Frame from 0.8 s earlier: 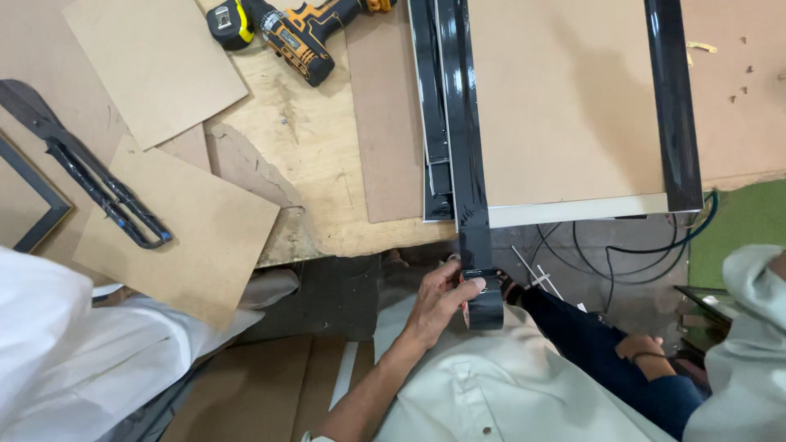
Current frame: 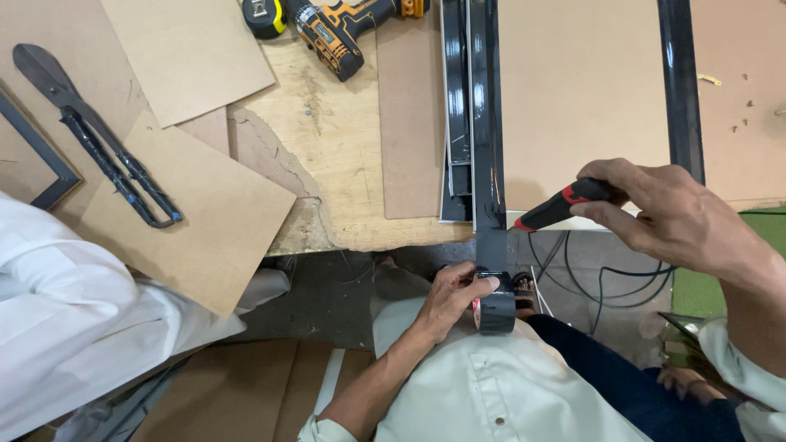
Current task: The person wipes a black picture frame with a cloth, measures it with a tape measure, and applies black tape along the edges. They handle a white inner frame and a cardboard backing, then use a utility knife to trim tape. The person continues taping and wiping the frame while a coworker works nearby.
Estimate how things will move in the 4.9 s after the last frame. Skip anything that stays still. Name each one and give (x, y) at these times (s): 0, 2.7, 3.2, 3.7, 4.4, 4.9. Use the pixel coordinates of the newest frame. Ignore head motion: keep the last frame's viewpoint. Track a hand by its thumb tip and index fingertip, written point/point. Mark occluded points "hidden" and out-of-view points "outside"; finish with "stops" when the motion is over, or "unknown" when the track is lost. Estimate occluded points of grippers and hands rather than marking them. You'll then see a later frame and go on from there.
black tape roll: (495, 307) (492, 134) (532, 134) (431, 129) (336, 150) (343, 159)
red and black utility knife: (559, 205) (757, 42) stops
picture frame with cardboard backing: (587, 92) (589, 109) (591, 131) (560, 73) stops
yellow and black cordless drill: (344, 25) (344, 25) (344, 25) (344, 25) (334, 11) outside
left hand: (492, 283)/(487, 291) (468, 104)/(471, 114) (529, 100)/(517, 122) (402, 111)/(411, 113) (326, 154)/(317, 142) (329, 154)/(327, 147)
right hand: (582, 213)/(584, 181) (675, 83)/(696, 71) (665, 99)/(692, 80) (517, 30)/outside (352, 12)/outside outside

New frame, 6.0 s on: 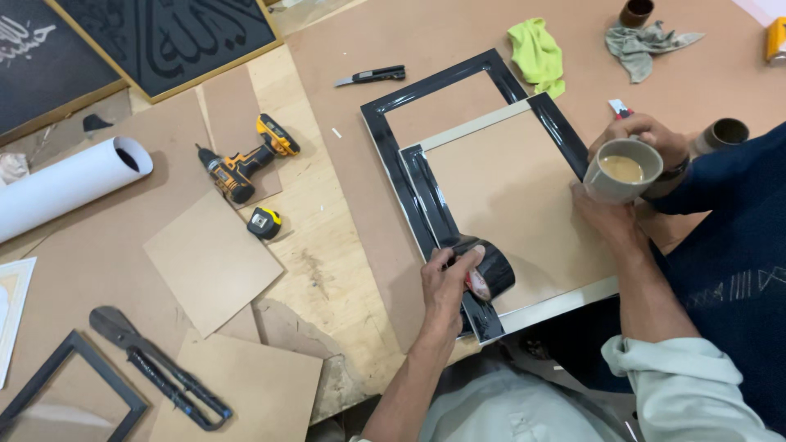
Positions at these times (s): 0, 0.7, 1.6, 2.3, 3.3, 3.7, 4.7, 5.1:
black tape roll: (488, 271) (438, 228) (466, 176) (389, 236) (543, 305) (552, 318) (566, 374) (571, 375)
picture frame with cardboard backing: (513, 211) (505, 211) (471, 244) (474, 232) (459, 212) stops
left hand: (479, 250)/(470, 264) (422, 207)/(427, 206) (473, 155)/(474, 155) (375, 211)/(383, 209) (531, 270)/(532, 260) (545, 259)/(539, 259) (554, 126)/(546, 126) (556, 127)/(546, 126)
right hand: (572, 181)/(587, 179) (557, 202)/(588, 183) (478, 342)/(505, 317) (580, 275)/(612, 260) (531, 335)/(568, 311) (535, 344)/(577, 325) (538, 393)/(572, 372) (541, 397)/(576, 378)

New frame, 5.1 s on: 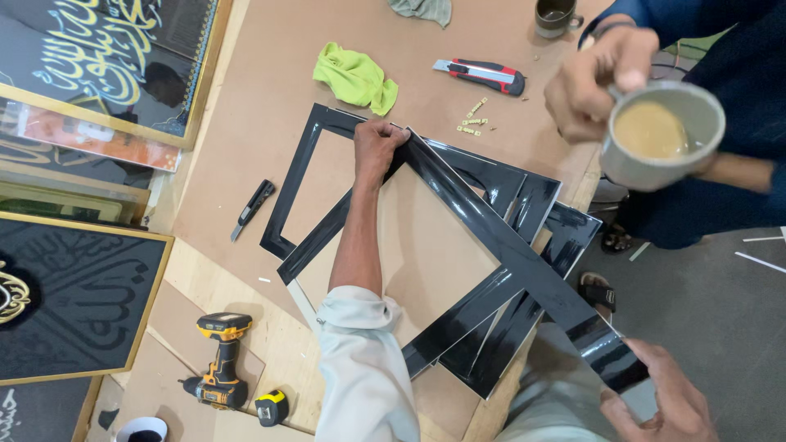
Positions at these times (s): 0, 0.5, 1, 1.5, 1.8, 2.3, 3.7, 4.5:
black tape roll: (613, 359) (616, 369) (607, 351) (567, 323) (560, 325) (570, 315) (607, 341) (610, 352)
left hand: (411, 128)/(404, 134) (416, 128)/(410, 134) (416, 130)/(408, 138) (381, 119)/(338, 94) (446, 189)/(437, 144) (572, 347)/(564, 356) (615, 342)/(527, 277) (615, 335)/(541, 281)
right hand: (608, 390)/(625, 344) (602, 396)/(624, 346) (596, 384)/(609, 337) (574, 336)/(544, 262) (573, 334)/(544, 257) (572, 332)/(541, 250) (362, 209)/(362, 145) (523, 306)/(516, 255)

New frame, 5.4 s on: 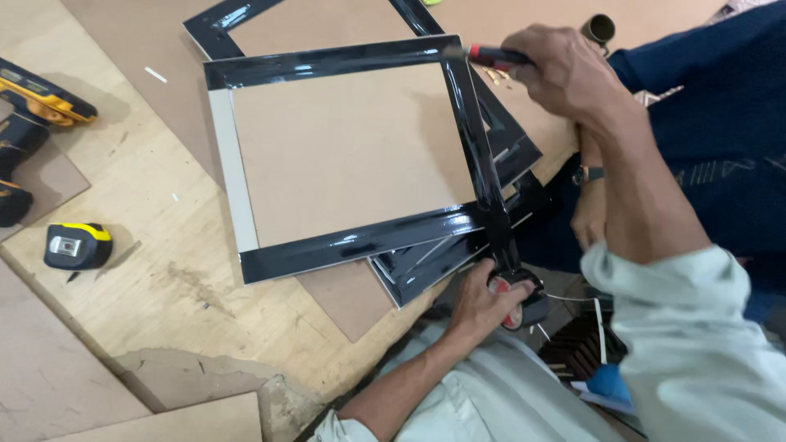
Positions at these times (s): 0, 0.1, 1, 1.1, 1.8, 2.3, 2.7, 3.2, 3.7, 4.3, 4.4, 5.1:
black tape roll: (518, 300) (518, 305) (512, 301) (512, 302) (325, 282) (273, 266) (388, 288) (408, 270) (442, 303) (437, 311) (428, 313) (466, 324)
red and black utility knife: (497, 56) (516, 167) (503, 216) (517, 212) (558, 27) stops
picture frame with cardboard backing: (351, 156) (351, 156) (351, 156) (351, 156) (351, 156) (362, 149) (382, 135) (407, 123) stops
left hand: (527, 286)/(507, 286) (527, 293)/(508, 289) (516, 294)/(501, 284) (521, 295)/(493, 276) (289, 280)/(291, 245) (230, 249)/(245, 237) (362, 271)/(369, 256) (384, 256)/(368, 256) (407, 267)/(399, 255) (380, 259)/(375, 263) (376, 255)/(367, 258) (259, 128)/(249, 127)
right hand: (514, 64)/(503, 49) (548, 173)/(527, 149) (539, 224)/(533, 212) (558, 226)/(546, 204) (512, 105)/(538, 86) (479, 153)/(500, 149) (494, 54)/(510, 50) (475, 198)/(496, 128) (447, 336)/(464, 292) (441, 347)/(455, 302) (435, 346)/(455, 298) (469, 347)/(484, 310)

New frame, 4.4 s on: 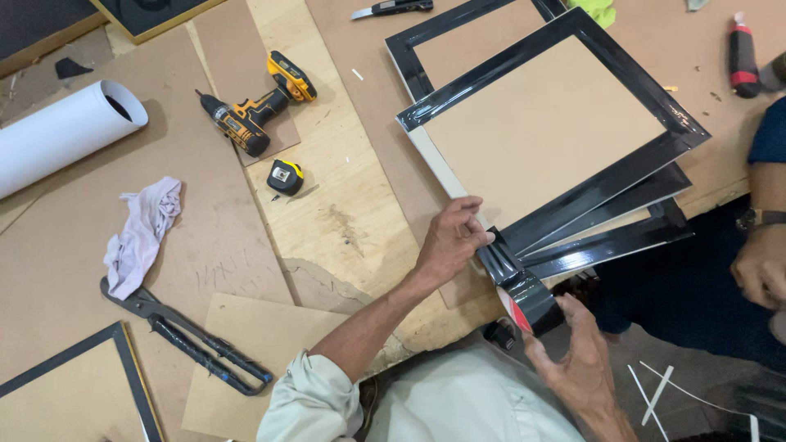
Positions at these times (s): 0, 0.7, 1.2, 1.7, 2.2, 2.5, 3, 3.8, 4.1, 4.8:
black tape roll: (531, 304) (568, 330) (563, 329) (555, 325) (544, 322) (539, 307) (535, 307) (534, 306) (528, 307) (551, 309)
left hand: (494, 238)/(485, 239) (420, 124)/(413, 122) (417, 125)/(412, 124) (417, 128)/(411, 125) (418, 130)/(394, 104) (409, 118)/(379, 82) (423, 131)/(413, 84) (435, 165)/(436, 123) (508, 283)/(511, 229) (518, 332)/(519, 279)
right hand: (531, 341)/(562, 300) (566, 361)/(591, 330) (563, 358)/(589, 329) (558, 362)/(584, 330) (539, 345)/(558, 291) (545, 324)/(521, 263) (543, 328)/(527, 264) (544, 320)/(526, 258) (541, 318)/(523, 257) (543, 339)/(577, 277)

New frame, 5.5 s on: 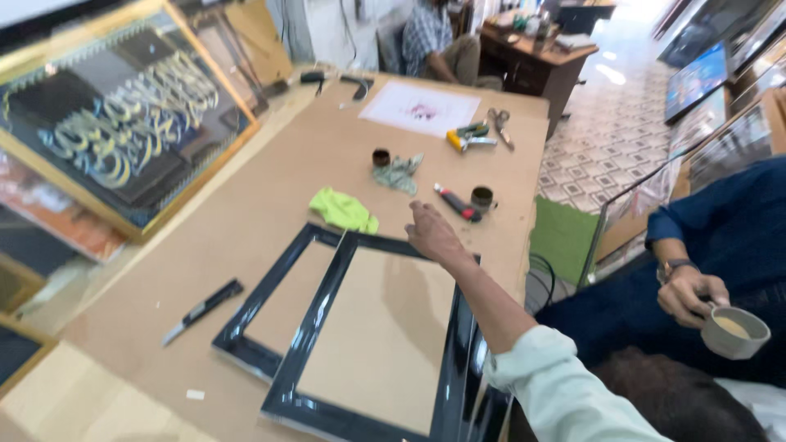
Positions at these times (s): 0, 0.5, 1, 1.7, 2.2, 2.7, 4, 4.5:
red and black utility knife: (458, 204) (446, 196) (390, 196) (444, 381) (430, 399) (423, 421) outside hidden
right hand: (406, 227)/(414, 204) (445, 207)/(448, 196) (406, 201)/(395, 187) (448, 375)/(431, 370) (427, 395)/(404, 384) (424, 419)/(401, 409) outside unknown

